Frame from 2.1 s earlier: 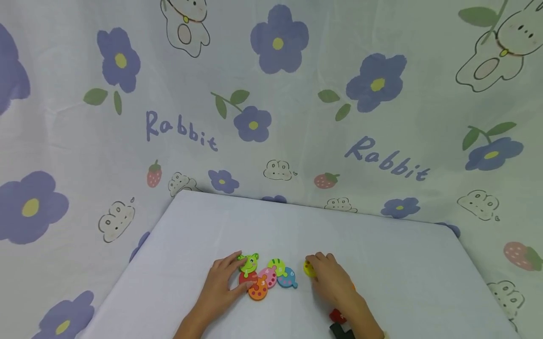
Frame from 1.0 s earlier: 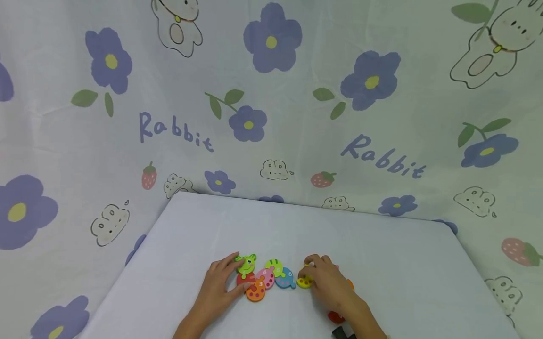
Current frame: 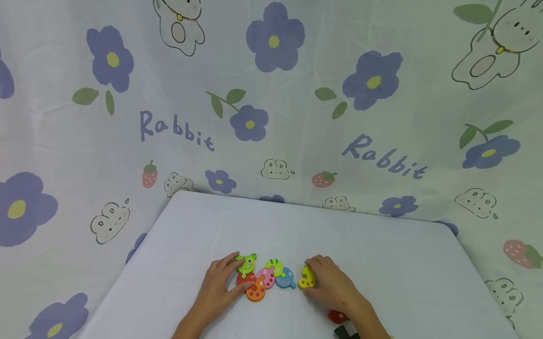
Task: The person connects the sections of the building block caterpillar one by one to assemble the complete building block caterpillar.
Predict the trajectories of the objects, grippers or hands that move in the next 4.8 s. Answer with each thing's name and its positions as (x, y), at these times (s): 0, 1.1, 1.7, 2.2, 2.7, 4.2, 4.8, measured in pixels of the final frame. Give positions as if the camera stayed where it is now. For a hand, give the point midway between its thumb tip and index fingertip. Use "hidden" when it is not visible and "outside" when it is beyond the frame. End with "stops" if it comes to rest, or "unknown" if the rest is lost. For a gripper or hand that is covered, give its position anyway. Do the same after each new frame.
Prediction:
yellow caterpillar block: (307, 277) (297, 285) stops
right hand: (299, 282) (288, 290) (289, 292) (289, 293) (289, 292) (322, 290) (323, 283)

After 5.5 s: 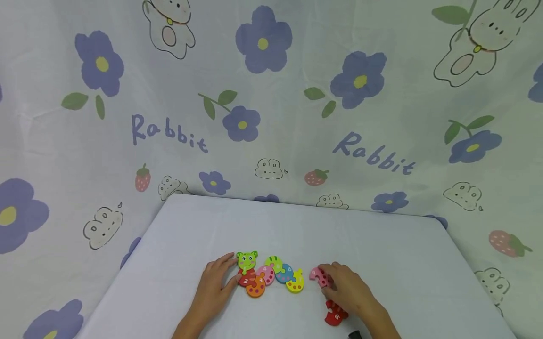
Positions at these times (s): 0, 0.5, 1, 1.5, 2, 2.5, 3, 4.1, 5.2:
pink dotted caterpillar block: (320, 276) (317, 275) (316, 274) (306, 268) (303, 269) (303, 269) (318, 266) (321, 268) hidden
red caterpillar block: (336, 314) (336, 314) (336, 314) (336, 314) (336, 314) (336, 314) (336, 314) (324, 284) (301, 275)
right hand: (316, 285) (313, 282) (312, 282) (303, 275) (299, 276) (300, 276) (315, 273) (317, 293) (299, 278)

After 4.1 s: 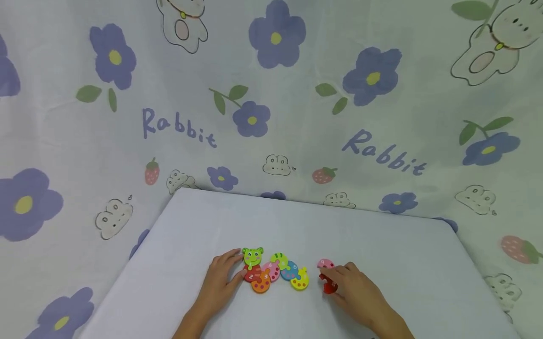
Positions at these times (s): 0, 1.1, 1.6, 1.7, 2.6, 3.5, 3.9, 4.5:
pink dotted caterpillar block: (327, 266) hidden (327, 269) (326, 268) (316, 263) stops
red caterpillar block: (329, 282) (306, 273) stops
right hand: (322, 291) (304, 275) (320, 277) (321, 276) (309, 270) (309, 271) (313, 273) (348, 300)

